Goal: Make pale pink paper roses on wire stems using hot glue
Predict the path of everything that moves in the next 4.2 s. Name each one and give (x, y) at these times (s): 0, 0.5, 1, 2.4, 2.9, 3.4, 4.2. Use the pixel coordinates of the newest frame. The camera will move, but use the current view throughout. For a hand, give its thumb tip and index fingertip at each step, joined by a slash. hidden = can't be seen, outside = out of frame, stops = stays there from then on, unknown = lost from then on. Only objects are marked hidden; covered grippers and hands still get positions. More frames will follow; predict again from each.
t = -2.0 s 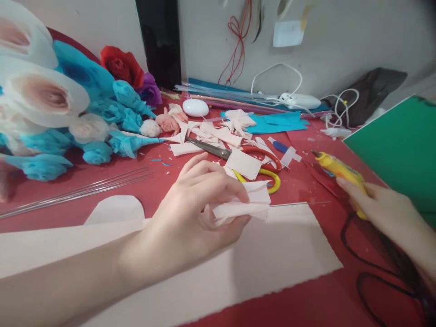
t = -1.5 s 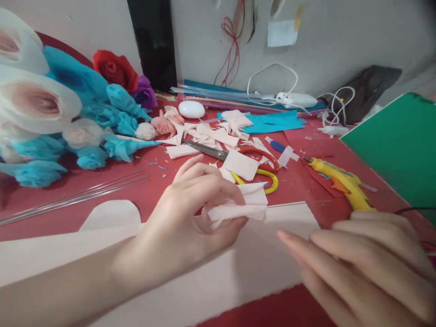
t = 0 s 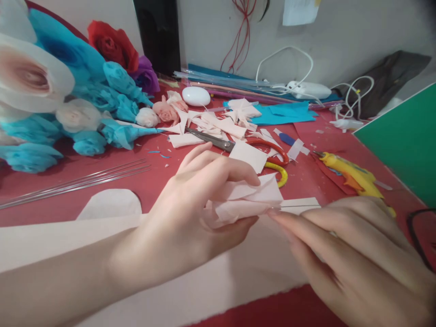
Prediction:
pale pink paper rose on wire stem: (245, 202) (243, 206) (245, 203) (251, 206) (254, 211) (254, 213) (251, 209)
left hand: (244, 205)/(252, 189) (241, 211)/(254, 193) (244, 211)/(251, 187) (255, 225)/(250, 191) (263, 226)/(257, 196) (269, 230)/(261, 200) (252, 227)/(255, 191)
right hand: (289, 224)/(272, 218) (289, 217)/(272, 216) (299, 210)/(282, 183) (277, 222)/(263, 215) (270, 226)/(259, 219) (273, 225)/(258, 219) (278, 226)/(271, 220)

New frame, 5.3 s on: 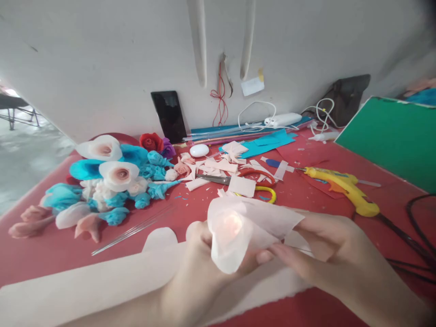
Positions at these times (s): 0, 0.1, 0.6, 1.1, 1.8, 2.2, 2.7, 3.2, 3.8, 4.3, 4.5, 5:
pale pink paper rose on wire stem: (242, 231) (240, 236) (230, 235) (236, 251) (236, 230) (234, 220) (227, 209) (234, 211) (236, 203) (234, 205) stops
left hand: (273, 252)/(256, 273) (275, 254)/(255, 279) (266, 247)/(283, 244) unknown
right hand: (270, 245)/(280, 261) (268, 248)/(271, 261) (298, 232)/(299, 234) (290, 237)/(270, 241) (292, 236)/(271, 243) (286, 237)/(270, 237) (279, 198)/(282, 217) (268, 236)/(272, 264) (295, 165)/(297, 177) (259, 244)/(255, 244) (256, 238)/(252, 243) (263, 229)/(267, 252)

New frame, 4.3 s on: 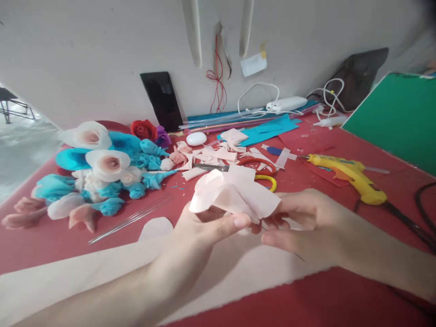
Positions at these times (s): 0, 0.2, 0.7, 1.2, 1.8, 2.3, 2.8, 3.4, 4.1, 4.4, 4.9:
pale pink paper rose on wire stem: (230, 194) (231, 197) (229, 197) (224, 188) (224, 187) (225, 189) (225, 188) (234, 195) (229, 192) (229, 190) (227, 189)
left hand: (252, 215)/(251, 220) (255, 218)/(256, 212) (252, 220)/(250, 224) (239, 208)/(234, 220) (243, 204)/(240, 210) (243, 210)/(240, 217) (241, 204)/(234, 214) (257, 216)/(264, 228) (248, 209)/(240, 232) (246, 207)/(247, 221) (244, 204)/(242, 215)
right hand: (256, 235)/(252, 235) (253, 229)/(249, 233) (260, 219)/(264, 243) (269, 226)/(270, 228) (275, 217)/(286, 230) (266, 218)/(268, 228) (273, 207)/(277, 222) (259, 223)/(270, 243) (267, 199)/(284, 207) (266, 185)/(270, 190) (269, 179)/(275, 172)

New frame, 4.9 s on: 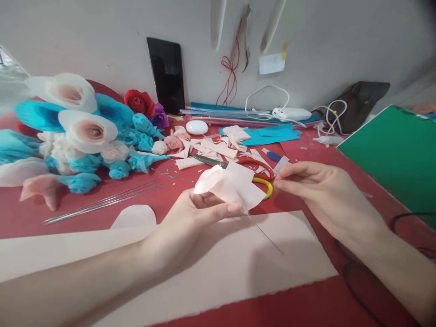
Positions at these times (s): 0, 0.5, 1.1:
right hand: (273, 183)/(279, 177) (274, 175)/(273, 174) (274, 177)/(284, 187)

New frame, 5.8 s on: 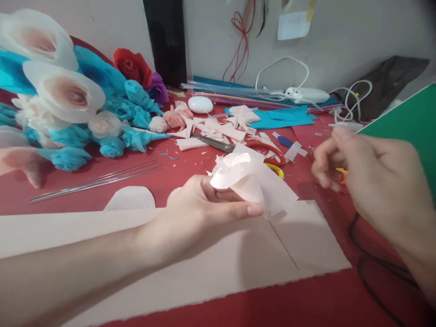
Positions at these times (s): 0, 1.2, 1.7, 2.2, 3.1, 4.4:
pale pink paper rose on wire stem: (249, 180) (236, 167) (237, 181) (236, 185) (258, 180) (302, 178)
left hand: (257, 210)/(252, 217) (275, 195)/(262, 220) (278, 207)/(276, 224) (276, 214)/(272, 216) (297, 219)/(269, 223) unknown
right hand: (331, 132)/(325, 170) (262, 208)/(253, 239) (260, 218)/(242, 222) (272, 216)/(263, 239) (271, 212)/(258, 238) (277, 215)/(256, 245)

